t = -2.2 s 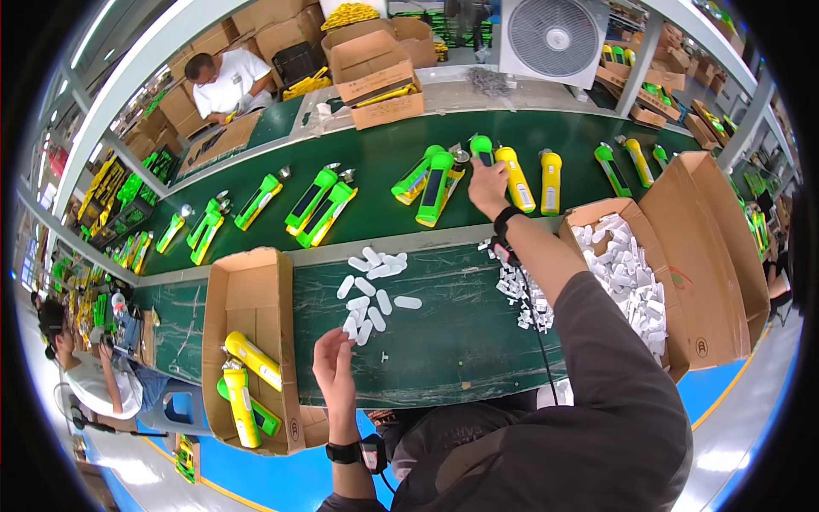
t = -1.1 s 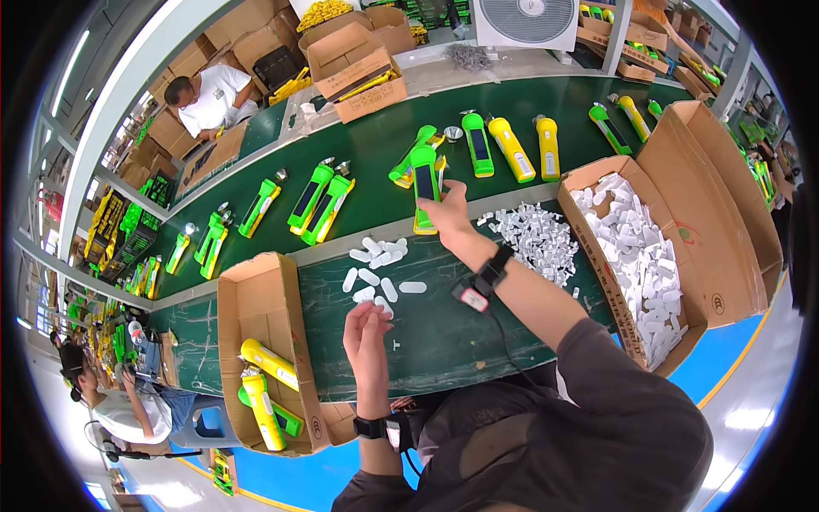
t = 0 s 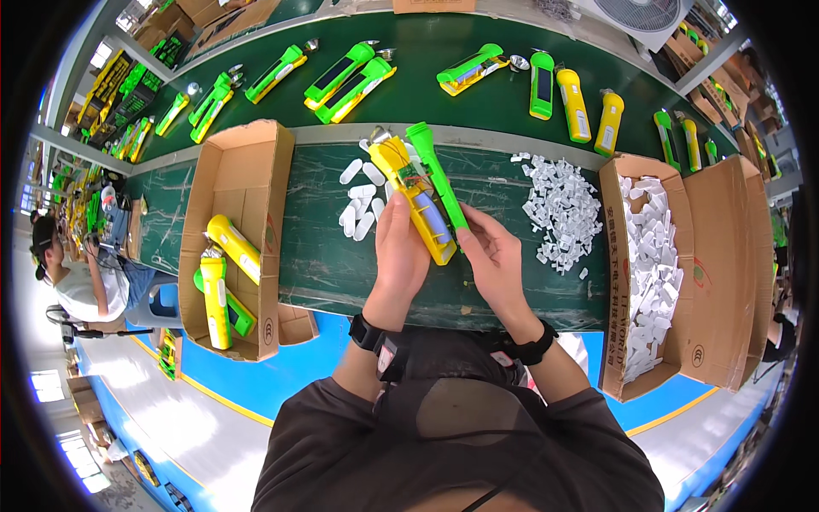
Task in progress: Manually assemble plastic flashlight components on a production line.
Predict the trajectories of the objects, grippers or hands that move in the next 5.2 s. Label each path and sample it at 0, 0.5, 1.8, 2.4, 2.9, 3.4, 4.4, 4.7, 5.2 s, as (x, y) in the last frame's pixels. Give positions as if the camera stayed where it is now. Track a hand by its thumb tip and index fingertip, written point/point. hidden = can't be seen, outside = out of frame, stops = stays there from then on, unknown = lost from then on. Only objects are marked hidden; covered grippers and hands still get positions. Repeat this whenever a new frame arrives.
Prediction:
green and yellow flashlight: (421, 196) (427, 189) (345, 217) (417, 189) (385, 199) (391, 207) (335, 235) (324, 249) (383, 235)
white oval plastic cover: hidden hidden (421, 186) (414, 195) (374, 205) (376, 206) (332, 225) (319, 231) hidden
small white switch button: (383, 260) (383, 260) (383, 260) (383, 260) hidden hidden hidden hidden (401, 209)
left hand: (395, 190)/(421, 177) (398, 191)/(424, 178) (356, 220)/(353, 201) (450, 205)/(421, 183) (412, 206)/(394, 187) (389, 215)/(393, 184) (304, 231)/(330, 205) (307, 232)/(318, 219) (406, 234)/(388, 208)
right hand: (459, 233)/(461, 204) (468, 221)/(465, 195) (428, 188)/(424, 167) (416, 197)/(422, 190) (397, 210)/(400, 194) (390, 208)/(390, 172) (384, 266)/(381, 245) (381, 265)/(377, 254) (404, 210)/(405, 200)

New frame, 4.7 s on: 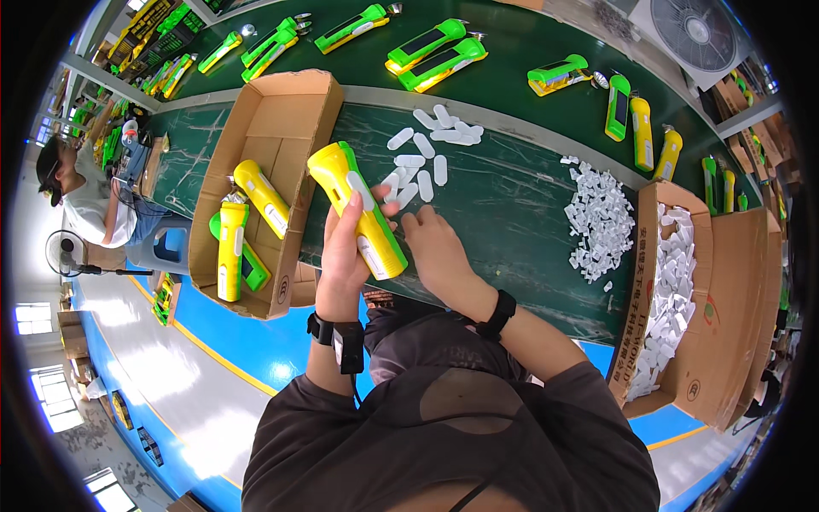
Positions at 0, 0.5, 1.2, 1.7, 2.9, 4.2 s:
green and yellow flashlight: (358, 211) (425, 207) (444, 199) (468, 218) (492, 233) (518, 175)
white oval plastic cover: (360, 191) hidden hidden hidden hidden (523, 151)
small white switch button: hidden (457, 183) (460, 193) (478, 214) (509, 231) hidden
left hand: (349, 190)/(360, 178) (453, 210)/(438, 180) (463, 214)/(447, 179) (490, 245)/(479, 198) (503, 256)/(493, 226) (457, 165)/(483, 164)
right hand: (412, 239)/(411, 227) (458, 185)/(460, 175) (447, 195)/(454, 177) (489, 177)/(477, 154) (499, 229)/(495, 203) (531, 217)/(535, 169)

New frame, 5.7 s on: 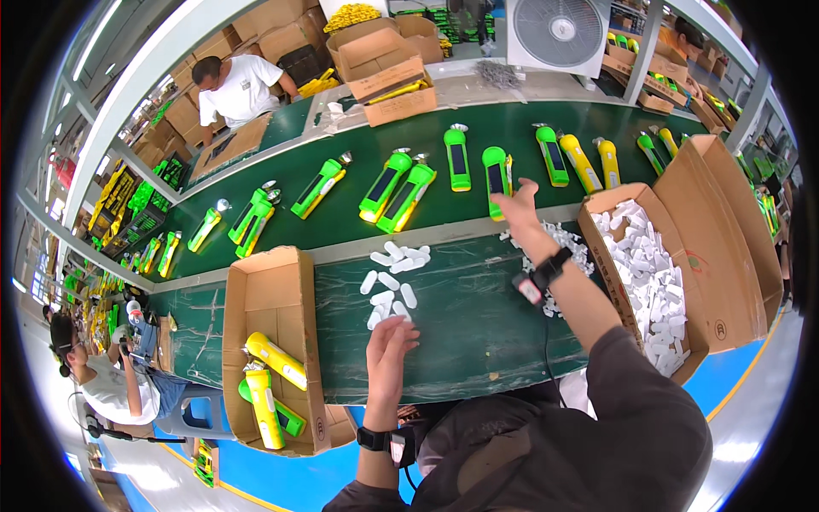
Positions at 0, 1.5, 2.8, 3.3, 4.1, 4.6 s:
green and yellow flashlight: (498, 182) (462, 282) (432, 291) (433, 288) (422, 297) (348, 349)
left hand: (398, 328)/(403, 317) (444, 282)/(461, 263) (414, 289)/(429, 269) (419, 288)/(432, 275) (416, 294)/(424, 278) (357, 356)/(346, 329)
right hand: (491, 196)/(519, 181) (501, 311)/(495, 290) (480, 308)/(469, 289) (475, 301)/(466, 282) (462, 321)/(454, 304) (416, 297)/(417, 282)

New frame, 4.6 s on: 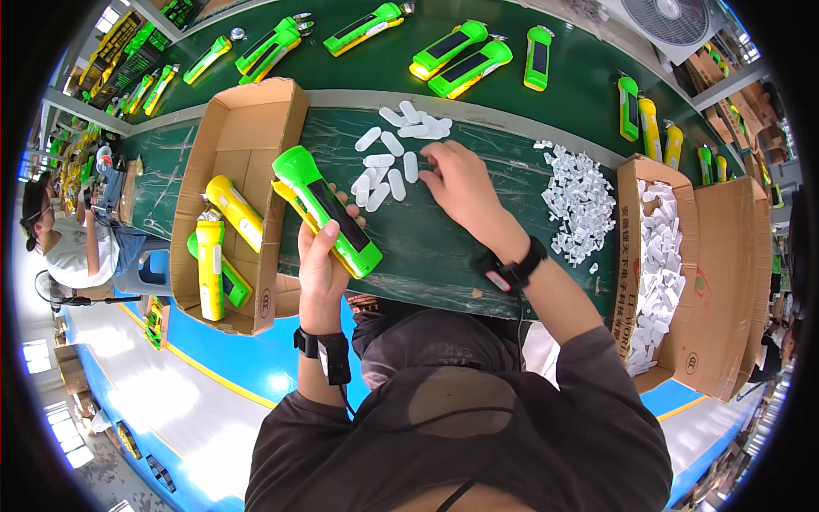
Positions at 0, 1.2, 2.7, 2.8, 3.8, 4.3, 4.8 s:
green and yellow flashlight: (326, 212) (395, 177) (432, 207) (430, 208) (467, 247) (467, 231) (489, 203)
white oval plastic cover: (411, 166) (394, 183) (421, 192) (421, 193) (450, 209) (463, 216) (451, 195)
small white switch button: hidden hidden hidden hidden hidden (541, 209) (489, 206)
left hand: (334, 223)/(331, 187) (439, 183)/(406, 158) (378, 173)/(423, 162) (366, 172)/(414, 160) (436, 243)/(473, 209) (467, 231)/(455, 196) (488, 224)/(453, 163)
right hand: (424, 175)/(431, 158) (407, 186)/(415, 177) (445, 264)/(452, 217) (444, 268)/(452, 219) (539, 207)/(558, 208) (545, 215)/(550, 205) (490, 210)/(493, 201)

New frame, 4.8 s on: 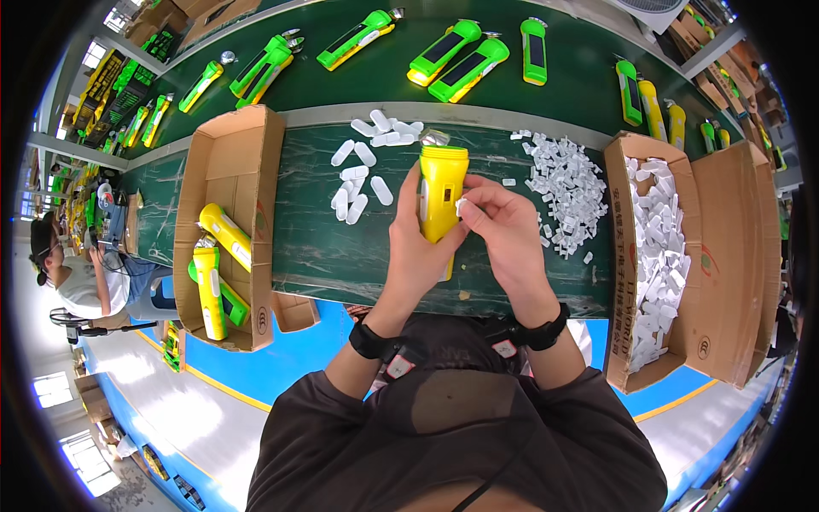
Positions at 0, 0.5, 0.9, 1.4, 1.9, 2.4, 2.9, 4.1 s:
green and yellow flashlight: (442, 207) (445, 208) (446, 209) (450, 207) (590, 61) (599, 76) stops
green and yellow flashlight: (468, 70) (468, 70) (468, 70) (468, 70) (468, 70) (498, 61) (475, 102) (432, 203)
white oval plastic cover: (424, 198) (434, 195) (442, 193) (453, 190) hidden hidden hidden hidden
small white switch button: (461, 206) (460, 202) (454, 196) (427, 190) hidden hidden hidden hidden
left hand: (464, 224)/(422, 167) (464, 225)/(428, 161) (466, 223)/(436, 166) (420, 199)/(425, 177) (449, 234)/(440, 202) (449, 233)/(442, 206) (398, 209)/(394, 183) (414, 198)/(436, 176)
right hand: (462, 210)/(464, 201) (457, 202)/(463, 174) (464, 195)/(462, 172) (478, 236)/(464, 189) (579, 73)/(595, 64) (485, 63)/(515, 70) (456, 109)/(482, 98) (461, 226)/(465, 199)

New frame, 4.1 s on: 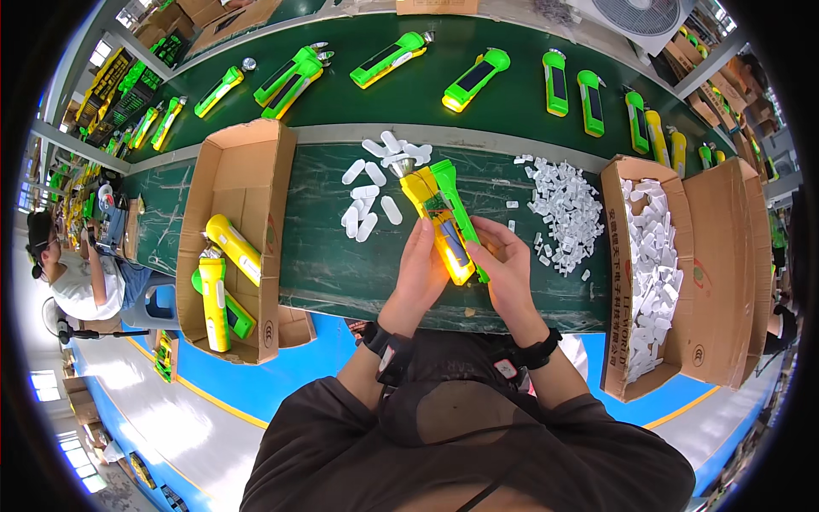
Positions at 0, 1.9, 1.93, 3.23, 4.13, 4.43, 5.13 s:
green and yellow flashlight: (447, 223) (348, 254) (353, 251) (406, 213) (415, 215) (410, 217) (406, 219)
left hand: (423, 218)/(443, 198) (363, 252)/(356, 231) (368, 250)/(360, 231) (428, 220)/(417, 199) (429, 233)/(422, 189) (410, 216)/(414, 184) (371, 206)/(407, 192)
right hand: (468, 246)/(471, 220) (406, 205)/(398, 182) (408, 205)/(400, 179) (410, 229)/(419, 227) (448, 251)/(446, 220) (441, 258)/(443, 222) (419, 264)/(433, 228)

